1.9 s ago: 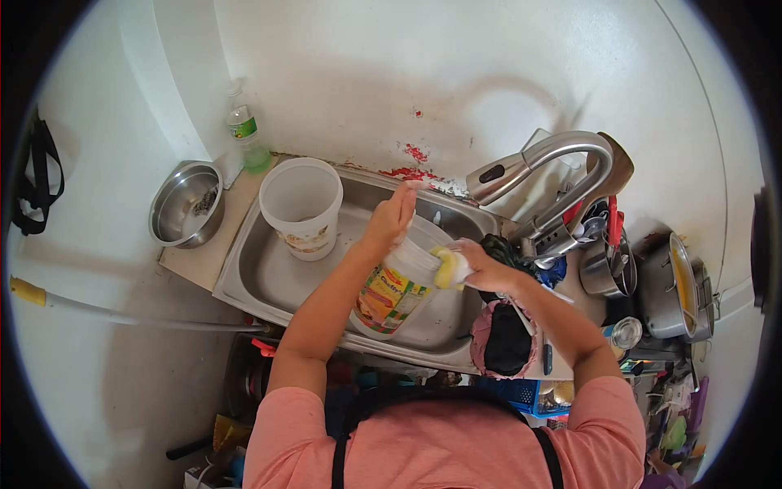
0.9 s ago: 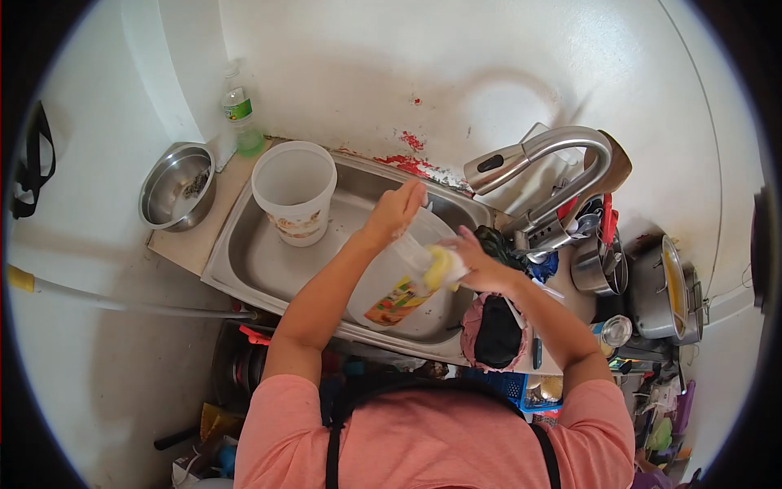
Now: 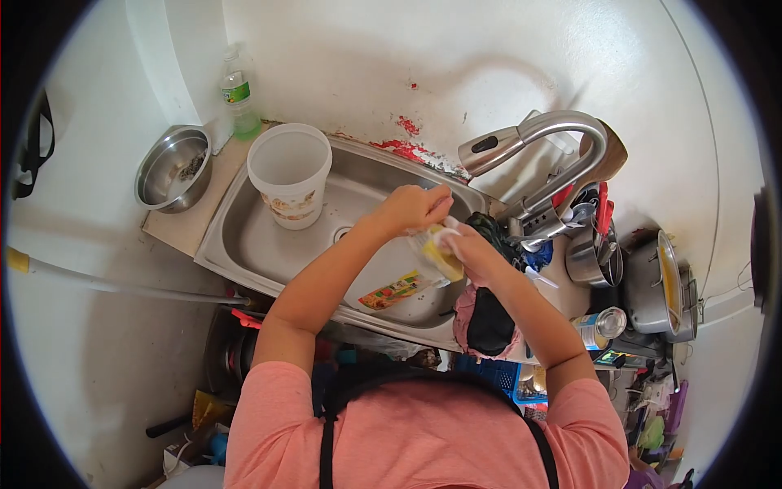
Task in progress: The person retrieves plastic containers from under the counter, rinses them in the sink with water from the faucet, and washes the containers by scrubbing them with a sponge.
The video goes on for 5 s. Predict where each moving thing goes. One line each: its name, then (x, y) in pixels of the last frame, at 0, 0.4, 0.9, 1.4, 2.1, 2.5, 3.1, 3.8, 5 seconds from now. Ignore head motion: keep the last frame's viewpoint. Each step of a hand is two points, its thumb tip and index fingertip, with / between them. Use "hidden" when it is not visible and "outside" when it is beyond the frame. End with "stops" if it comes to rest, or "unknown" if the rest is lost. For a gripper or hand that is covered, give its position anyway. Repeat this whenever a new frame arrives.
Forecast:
translucent plastic tub with yellow-green label: (403, 269) (397, 270) (391, 272) (394, 275) (405, 273) (412, 261) (401, 254) (403, 243) (441, 248)
yellow soapy sponge: (442, 253) (452, 285) (439, 282) (440, 278) (396, 284) (397, 257) (429, 223) (436, 219) hidden
left hand: (449, 206)/(442, 201) (446, 210)/(436, 204) (447, 211)/(434, 208) (440, 210)/(429, 209) (391, 231)/(384, 207) (392, 231)/(397, 211) (392, 203)/(409, 193) (389, 205)/(395, 190) (416, 214)/(425, 201)
right hand: (434, 244)/(429, 229) (441, 279)/(424, 259) (435, 268)/(413, 246) (435, 260)/(415, 244) (396, 262)/(383, 253) (393, 254)/(386, 235) (442, 227)/(436, 216) (442, 236)/(446, 222) (405, 231)/(406, 226)

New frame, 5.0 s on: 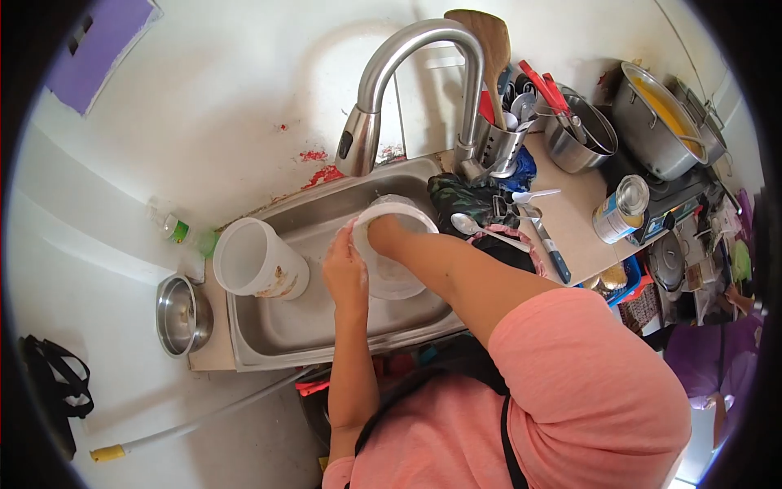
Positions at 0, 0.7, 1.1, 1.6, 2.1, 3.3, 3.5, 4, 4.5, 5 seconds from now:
translucent plastic tub with yellow-green label: (393, 251) (402, 229) (397, 220) (399, 217) (395, 216) (400, 218) (401, 224) (395, 225) (396, 217) (382, 217)
left hand: (350, 239)/(351, 222) (362, 235)/(366, 198) (355, 226)/(355, 192) (360, 219)/(360, 188) (355, 217)/(355, 191) (363, 224)/(359, 192) (363, 227)/(362, 195) (365, 231)/(365, 199) (372, 228)/(372, 196) (354, 226)/(351, 194)
right hand: (378, 241)/(378, 235) (378, 243)/(378, 239) (366, 227)/(366, 216) (354, 239)/(350, 232) (364, 224)/(364, 218) (369, 223)/(367, 212) (372, 237)/(371, 231) (367, 217)/(363, 212) (361, 239)/(360, 227) (339, 208)/(330, 218)

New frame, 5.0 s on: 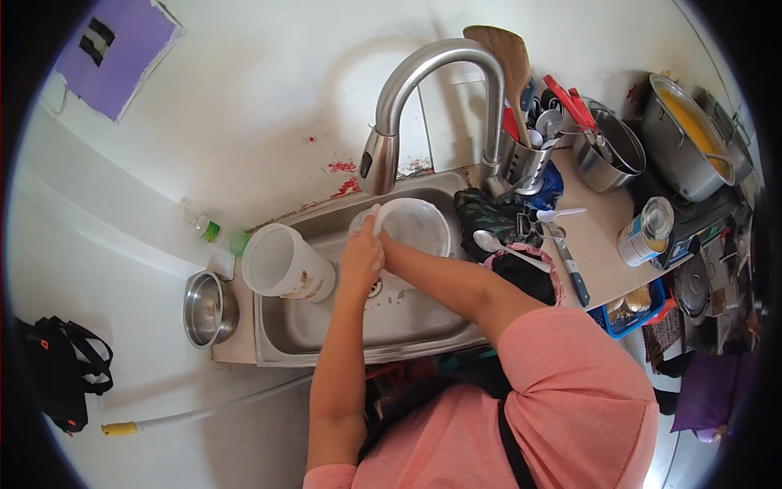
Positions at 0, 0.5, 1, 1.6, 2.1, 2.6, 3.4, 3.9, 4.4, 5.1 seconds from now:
translucent plastic tub with yellow-green label: (403, 232) (382, 241) (377, 246) (368, 251) (371, 249) (368, 252) (366, 251) (365, 250) (357, 247) (363, 248)
yellow soapy sponge: hidden (404, 207) (404, 228) (391, 255) (401, 240) (400, 241) (399, 244) (395, 240) (384, 231) (396, 250)
left hand: (376, 239)/(374, 208) (381, 256)/(364, 221) (396, 265)/(370, 229) (388, 276)/(356, 242) (392, 278)/(363, 244) (388, 280)/(359, 245) (384, 279)/(357, 242) (381, 275)/(355, 239) (392, 274)/(351, 237) (396, 280)/(356, 244)
right hand: (364, 220)/(356, 228) (400, 190)/(387, 196) (397, 202)/(393, 206) (377, 238)/(368, 235) (402, 215)/(391, 212) (389, 219)/(380, 218) (387, 226)/(381, 220) (385, 217)/(377, 216) (384, 214)/(375, 211) (385, 225)/(376, 228)

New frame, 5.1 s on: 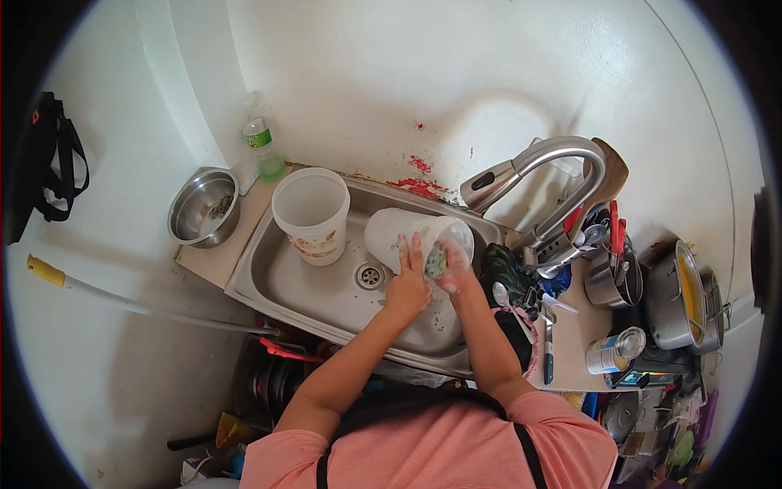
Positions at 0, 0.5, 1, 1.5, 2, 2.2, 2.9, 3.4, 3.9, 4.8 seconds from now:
yellow soapy sponge: (436, 260) (433, 269) (456, 249) (446, 248) (452, 248) (438, 267) (435, 258) (432, 266) (436, 258) (437, 256)
right hand: (440, 235)/(430, 233) (432, 242)/(419, 235) (466, 230)/(456, 224) (447, 225)/(444, 223) (451, 229)/(446, 222) (437, 243)/(431, 238) (438, 241)/(429, 230) (434, 247)/(422, 235) (437, 243)/(429, 231) (440, 235)/(428, 228)

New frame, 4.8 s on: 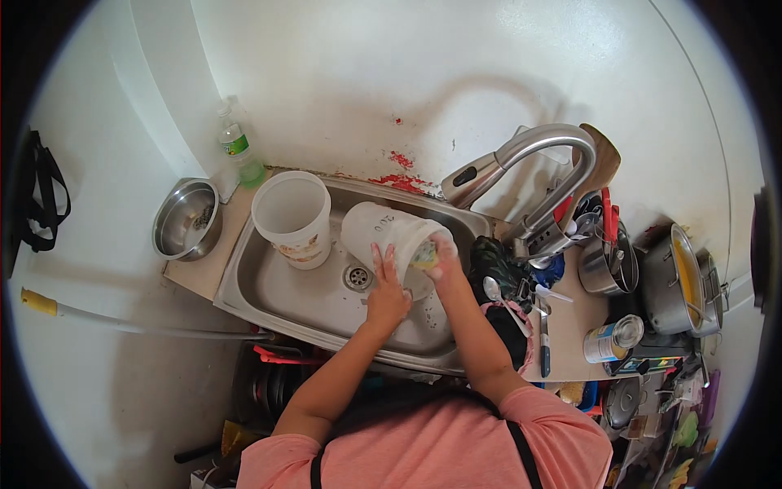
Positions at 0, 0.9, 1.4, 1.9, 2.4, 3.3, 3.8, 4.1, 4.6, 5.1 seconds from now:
translucent plastic tub with yellow-green label: (397, 244) (404, 248) (415, 249) (415, 249) (417, 251) (421, 253) (421, 253) (424, 255) (415, 253) (415, 253)
yellow soapy sponge: (424, 254) (437, 259) (434, 260) (444, 251) (424, 283) (437, 272) (448, 276) (439, 290) stops
left hand: (405, 292)/(388, 247) (413, 299)/(400, 258) (409, 291)/(400, 245) (414, 298)/(400, 254) (421, 296)/(408, 246) (418, 301)/(411, 251) (421, 298)/(426, 252) (420, 303)/(431, 259) (411, 299)/(421, 255) (415, 300)/(420, 258)
right hand: (425, 232)/(413, 226) (449, 238)/(437, 230) (442, 243)/(432, 232) (442, 244)/(436, 231) (427, 263)/(424, 245) (435, 255)/(424, 241) (454, 261)/(444, 247) (442, 270)/(432, 254) stops

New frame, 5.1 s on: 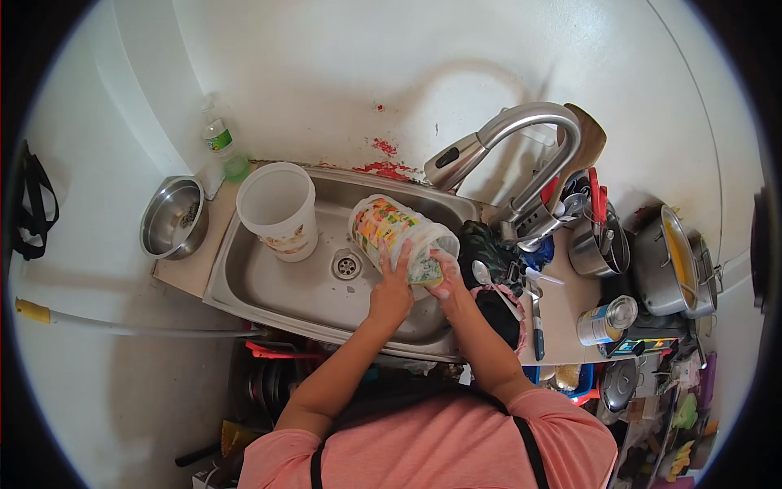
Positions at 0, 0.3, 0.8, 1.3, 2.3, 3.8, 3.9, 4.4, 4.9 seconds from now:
translucent plastic tub with yellow-green label: (401, 238) (397, 236) (398, 235) (400, 236) (398, 239) (450, 258) (449, 256) (447, 243) (453, 243)
yellow soapy sponge: (425, 270) (422, 271) (424, 261) (428, 263) (433, 242) (413, 231) hidden hidden hidden
left hand: (404, 286)/(406, 243) (401, 286)/(403, 243) (400, 284)/(402, 239) (403, 286)/(404, 242) (403, 286)/(399, 239) (426, 231)/(444, 210) (424, 231)/(439, 210) (424, 221)/(434, 203) (436, 230)/(453, 213)
right hand: (430, 251)/(416, 236) (427, 250)/(414, 236) (426, 242)/(413, 228) (426, 240)/(414, 228) (434, 222)/(420, 216) (394, 235)/(393, 232) (400, 231)/(399, 228) (387, 232)/(385, 231) (382, 232)/(378, 229)

